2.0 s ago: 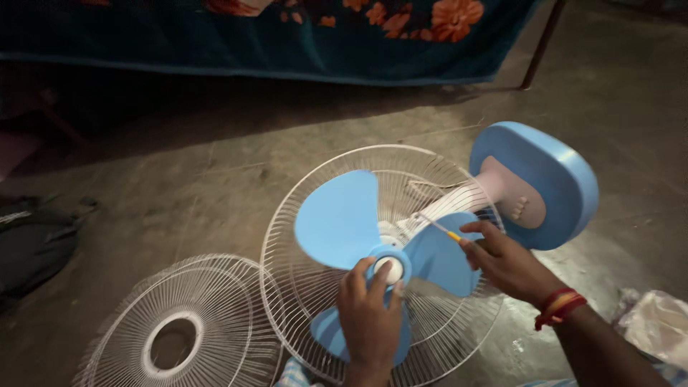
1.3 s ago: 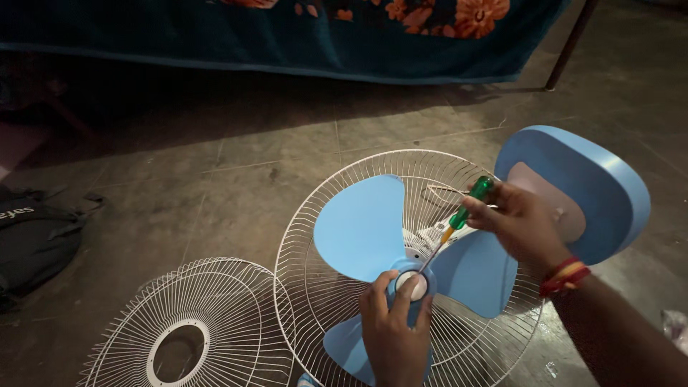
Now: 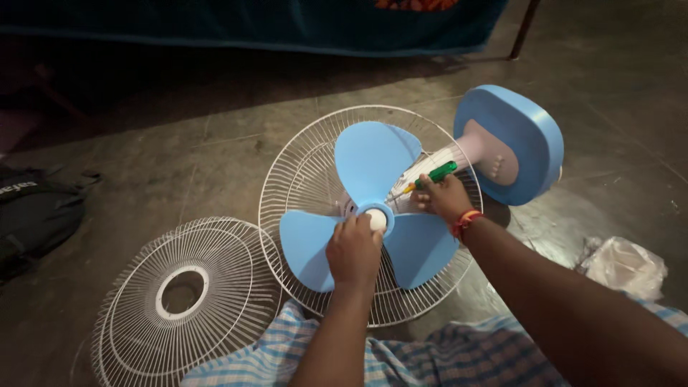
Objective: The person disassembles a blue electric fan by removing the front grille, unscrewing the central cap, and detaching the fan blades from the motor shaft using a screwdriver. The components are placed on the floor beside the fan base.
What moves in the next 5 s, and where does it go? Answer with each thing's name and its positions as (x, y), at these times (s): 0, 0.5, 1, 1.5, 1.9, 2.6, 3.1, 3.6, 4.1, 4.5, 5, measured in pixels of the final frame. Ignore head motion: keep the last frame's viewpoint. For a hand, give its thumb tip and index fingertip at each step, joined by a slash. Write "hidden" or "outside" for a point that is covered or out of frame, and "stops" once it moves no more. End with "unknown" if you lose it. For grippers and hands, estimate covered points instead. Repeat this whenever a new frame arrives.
green-handled screwdriver: (421, 183) (424, 183) (423, 187) (561, 159) (508, 267) (486, 265) stops
left hand: (380, 232)/(369, 219) (382, 222)/(370, 223) (383, 222)/(367, 226) (376, 234)/(368, 226) (371, 243)/(357, 225) (357, 246)/(353, 218) (362, 248)/(351, 217) (365, 249)/(353, 218) (372, 251)/(357, 219) stops
right hand: (423, 174)/(423, 178) (426, 175)/(427, 183) (424, 178)/(427, 185) (543, 163)/(544, 171) (496, 268)/(507, 274) (369, 220)/(375, 215) (368, 232)/(371, 213) (370, 237)/(365, 220) (367, 229)/(365, 216) (372, 220)/(387, 216) (382, 228)/(383, 209)

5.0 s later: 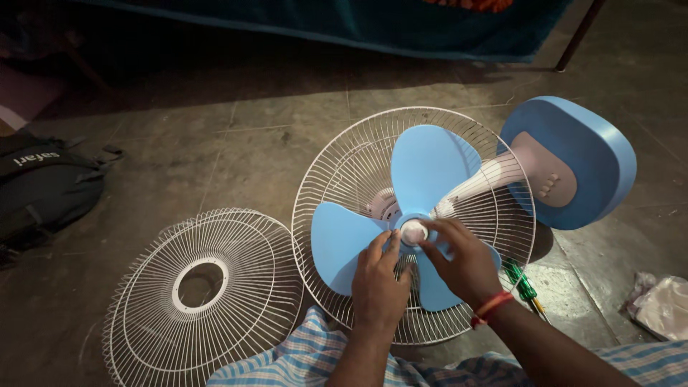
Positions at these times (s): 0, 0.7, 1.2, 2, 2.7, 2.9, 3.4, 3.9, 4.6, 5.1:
left hand: (408, 271)/(395, 232) (410, 270)/(395, 234) (409, 271)/(393, 235) (409, 269)/(395, 236) (425, 238)/(413, 227) (423, 242)/(425, 226) (426, 241)/(428, 232) (427, 246)/(432, 228) (419, 242)/(414, 233) (416, 242)/(414, 240)
right hand: (422, 246)/(424, 226) (412, 242)/(407, 232) (410, 243)/(405, 231) (407, 255)/(403, 242) (434, 249)/(435, 226) (435, 249)/(436, 231) (439, 251)/(439, 228) (435, 250)/(438, 230) (439, 252)/(439, 227) (442, 254)/(438, 228)

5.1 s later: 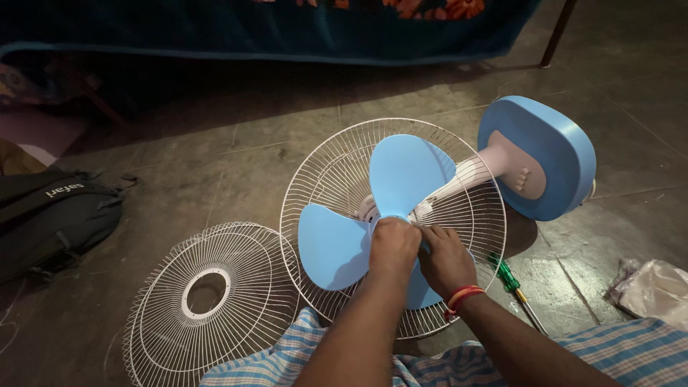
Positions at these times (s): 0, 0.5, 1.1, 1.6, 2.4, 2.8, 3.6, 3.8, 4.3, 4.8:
white fan blade cap: (393, 226) (391, 229) (390, 228) (391, 234) (385, 229) (390, 224) (375, 231) (382, 226) (384, 233) (384, 234)
blue three-blade fan propeller: (392, 226) (391, 228) (390, 227) (391, 233) (385, 227) (388, 222) (375, 229) (381, 224) (384, 230) (387, 231)
left hand: (398, 240)/(396, 238) (400, 238)/(396, 244) (398, 226)/(393, 237) (363, 250)/(349, 219) (360, 264)/(351, 243) (361, 265)/(351, 241) (347, 252)/(327, 234) (295, 247)/(261, 230) (297, 258)/(276, 240) (354, 276)/(337, 244)
right hand: (420, 249)/(415, 225) (419, 247)/(412, 225) (418, 244)/(413, 225) (389, 251)/(376, 240) (391, 245)/(382, 234) (388, 225)/(392, 244) (376, 243)/(371, 234) (381, 231)/(401, 230) (386, 245)/(385, 228) (389, 260)/(377, 238)

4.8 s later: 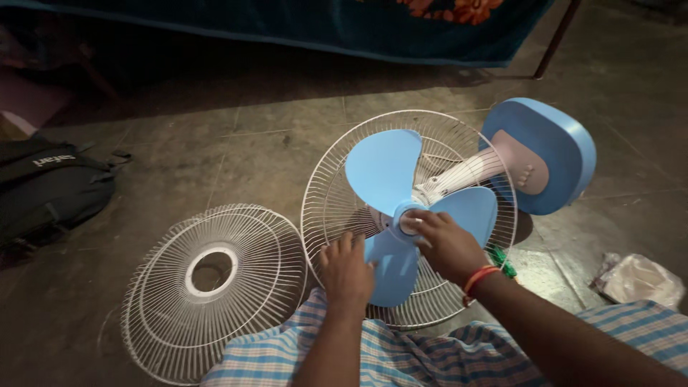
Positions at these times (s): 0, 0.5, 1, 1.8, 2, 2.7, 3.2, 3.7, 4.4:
right hand: (414, 247)/(403, 225) (428, 226)/(437, 246) (422, 225)/(431, 224) (411, 239)/(405, 228) (424, 241)/(431, 260) (414, 244)/(406, 230) (407, 239)/(401, 228) (417, 238)/(404, 232) (434, 235)/(439, 250)

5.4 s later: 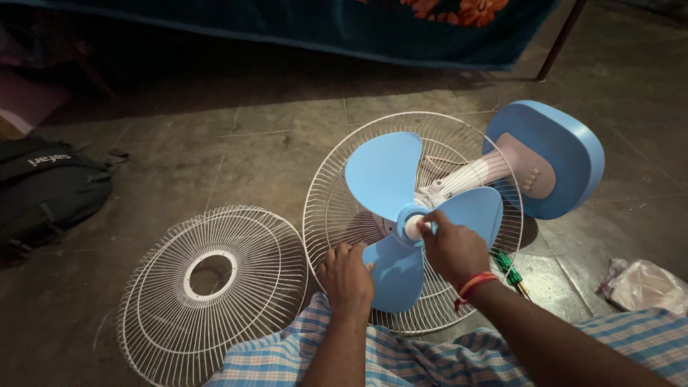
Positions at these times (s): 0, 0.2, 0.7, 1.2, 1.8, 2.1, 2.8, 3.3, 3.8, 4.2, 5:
white fan blade cap: (416, 227) (414, 227) (416, 224) (416, 227) (419, 250) (423, 251) (419, 253) (413, 261) (500, 236) (591, 248) (555, 272)
left hand: (370, 266)/(360, 244) (369, 267)/(360, 244) (371, 266)/(361, 244) (371, 266)/(361, 244) (372, 267)/(361, 245) (373, 266)/(362, 244) (423, 250)/(420, 251) (420, 261)/(415, 254) (459, 317)/(459, 310) (563, 291)/(550, 267) (563, 282)/(547, 262)
right hand: (426, 233)/(430, 228) (409, 243)/(411, 222) (418, 246)/(419, 220) (416, 237)/(422, 213) (408, 258)/(409, 244) (413, 261)/(415, 249) (417, 270)/(423, 232) (412, 279)/(411, 243) (488, 256)/(481, 224) (582, 266)/(580, 240) (567, 279)/(554, 262)

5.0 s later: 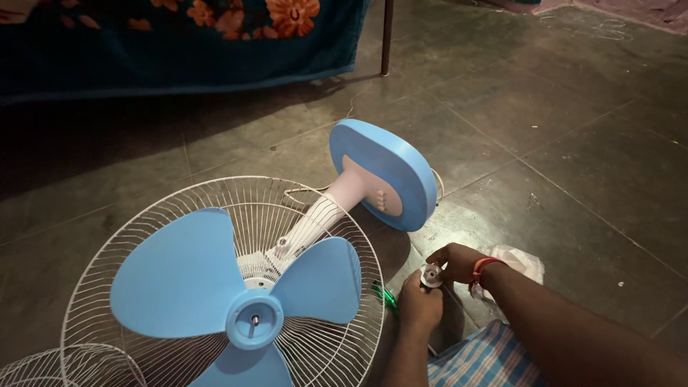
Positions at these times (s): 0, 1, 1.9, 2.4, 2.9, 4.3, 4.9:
white fan blade cap: (431, 275) (415, 279) stops
blue three-blade fan propeller: (255, 318) (248, 308) (246, 310) (248, 310) (248, 312) (251, 308) (244, 307)
left hand: (436, 288)/(420, 270) (233, 333)/(206, 321) (250, 323)/(228, 321) (249, 323)/(225, 322) (249, 323)/(230, 327) (244, 319)/(224, 316) (246, 315)/(228, 319)
right hand: (441, 280)/(428, 264) (257, 315)/(260, 265) (253, 317)/(255, 276) (260, 315)/(263, 278) (258, 319)/(259, 281) (253, 317)/(263, 278) (247, 316)/(257, 284)

